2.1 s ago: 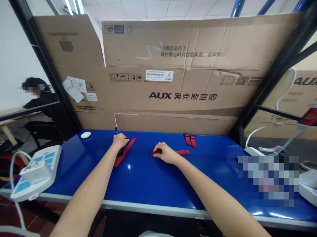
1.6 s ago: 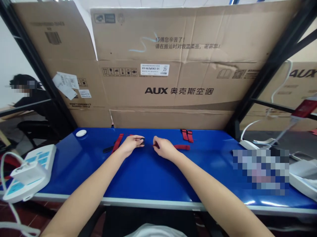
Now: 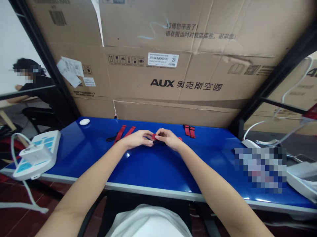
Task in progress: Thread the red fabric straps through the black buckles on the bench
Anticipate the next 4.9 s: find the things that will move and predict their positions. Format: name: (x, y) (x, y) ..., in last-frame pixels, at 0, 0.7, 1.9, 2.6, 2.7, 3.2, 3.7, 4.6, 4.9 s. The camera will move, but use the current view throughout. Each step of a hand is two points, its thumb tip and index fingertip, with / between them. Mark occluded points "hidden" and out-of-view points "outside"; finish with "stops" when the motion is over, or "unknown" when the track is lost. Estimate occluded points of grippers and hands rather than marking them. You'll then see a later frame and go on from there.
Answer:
red fabric strap: (155, 137) (165, 133) (156, 136) (159, 138) (160, 140) (156, 139) (158, 137) (152, 135) (153, 138)
black slider buckle: (152, 138) (164, 131) hidden hidden hidden hidden hidden hidden hidden
black loop buckle: hidden hidden (154, 135) (156, 142) (157, 143) (155, 140) (153, 138) (148, 130) (153, 131)
left hand: (153, 143)/(155, 137) (129, 141)/(129, 137) (154, 135)/(153, 132) (158, 141)/(157, 137) (158, 142)/(157, 138) (157, 137)/(155, 137) (156, 139)/(155, 135) (149, 125)/(148, 125) (155, 131)/(154, 129)
right hand: (156, 137)/(157, 137) (165, 127)/(166, 128) (157, 135)/(158, 136) (158, 134)/(160, 135) (160, 135)/(162, 136) (159, 139)/(159, 140) (163, 137)/(160, 131) (155, 135)/(157, 140) (153, 138)/(158, 143)

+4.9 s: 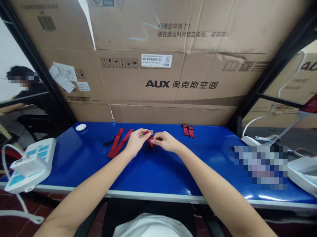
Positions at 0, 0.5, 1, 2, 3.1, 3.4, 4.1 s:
red fabric strap: (151, 141) (154, 136) stops
left hand: (153, 134)/(151, 132) (154, 136)/(155, 129) (157, 140)/(153, 133) (152, 134)/(148, 134) (152, 145)/(157, 139) (151, 144)/(153, 134) (151, 144)/(149, 134)
right hand: (151, 140)/(156, 145) (155, 132)/(157, 136) (156, 137)/(159, 132) (153, 140)/(152, 133) (163, 140)/(163, 133) (160, 142)/(162, 132) (158, 143)/(160, 133)

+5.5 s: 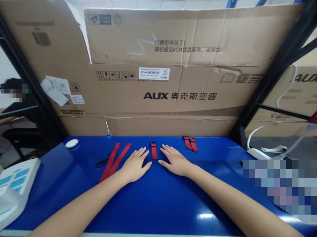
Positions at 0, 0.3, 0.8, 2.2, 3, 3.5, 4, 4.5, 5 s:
red fabric strap: (120, 158) (120, 158) (120, 158) (141, 160) (160, 156) (165, 156) (165, 157) (164, 160) (163, 174)
black slider buckle: hidden hidden hidden hidden hidden hidden hidden (122, 144) (145, 150)
left hand: (152, 162)/(149, 151) (152, 163)/(149, 151) (151, 162)/(149, 151) (151, 168)/(156, 161) (122, 152)/(117, 154) (116, 154)/(111, 152) (117, 152)/(113, 149) (126, 145)/(126, 143) (146, 153)/(147, 146)

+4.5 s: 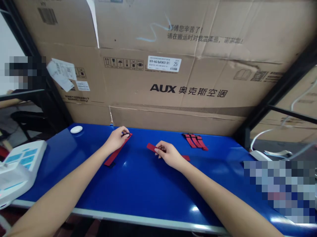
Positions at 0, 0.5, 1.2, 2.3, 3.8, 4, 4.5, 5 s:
red fabric strap: (166, 153) (163, 166) (165, 167) (166, 161) (157, 150) (157, 150) (158, 151) (155, 150)
black slider buckle: (125, 134) (148, 141) (149, 144) (160, 148) hidden hidden hidden hidden
left hand: (129, 135)/(129, 134) (148, 144)/(150, 138) (146, 146)/(150, 139) (117, 157)/(122, 153) (149, 147)/(149, 143) (150, 147)/(150, 145) (151, 148)/(154, 142) (153, 151)/(155, 145)
right hand: (154, 149)/(157, 151) (156, 149)/(155, 150) (155, 151)/(156, 150) (161, 146)/(162, 146) (157, 148)/(158, 150) (158, 147)/(158, 149) (157, 148)/(159, 150) (156, 147)/(154, 144)

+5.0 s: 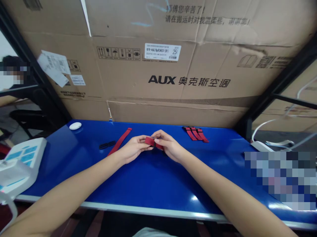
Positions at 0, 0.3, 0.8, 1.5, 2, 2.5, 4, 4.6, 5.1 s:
red fabric strap: (155, 144) (157, 144) (154, 146) (158, 144) (155, 140) (150, 139) (148, 141) (150, 141) (151, 143)
black slider buckle: hidden hidden hidden (155, 144) (143, 137) (145, 135) hidden hidden hidden
black loop buckle: (151, 145) (151, 145) (152, 146) (150, 143) (139, 138) (140, 134) hidden hidden hidden
left hand: (153, 145)/(154, 139) (155, 146)/(154, 141) (154, 144)/(154, 142) (152, 141)/(151, 135) (143, 136)/(141, 137) (142, 128)/(140, 131) (148, 134)/(149, 134) (151, 137)/(153, 136) (153, 141)/(153, 138)
right hand: (155, 140)/(153, 138) (156, 140)/(157, 143) (156, 145)/(159, 148) (163, 142)/(164, 142) (167, 140)/(170, 138) (161, 144)/(157, 139) (150, 143)/(151, 148) (150, 139)/(152, 144) (151, 140)/(157, 142)

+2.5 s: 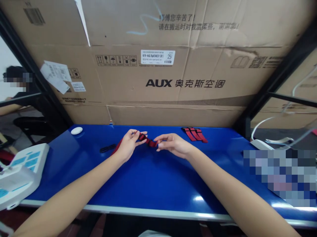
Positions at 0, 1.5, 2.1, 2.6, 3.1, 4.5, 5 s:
red fabric strap: (150, 142) (147, 143) (150, 143) (151, 145) (150, 144) (158, 143) (154, 143)
black slider buckle: (144, 137) hidden hidden hidden hidden (158, 138) (154, 138)
black loop buckle: (139, 136) hidden hidden hidden hidden (157, 135) (153, 134)
left hand: (141, 131)/(139, 134) (147, 136)/(148, 136) (150, 139)/(152, 138) (152, 143)/(152, 140) (151, 142)/(151, 140) (155, 157)/(162, 146) (152, 152)/(149, 140)
right hand: (160, 145)/(156, 141) (149, 145)/(151, 150) (149, 142)/(152, 146) (150, 142)/(156, 144) (152, 143)/(156, 140) (166, 145)/(165, 137) (158, 152)/(160, 139)

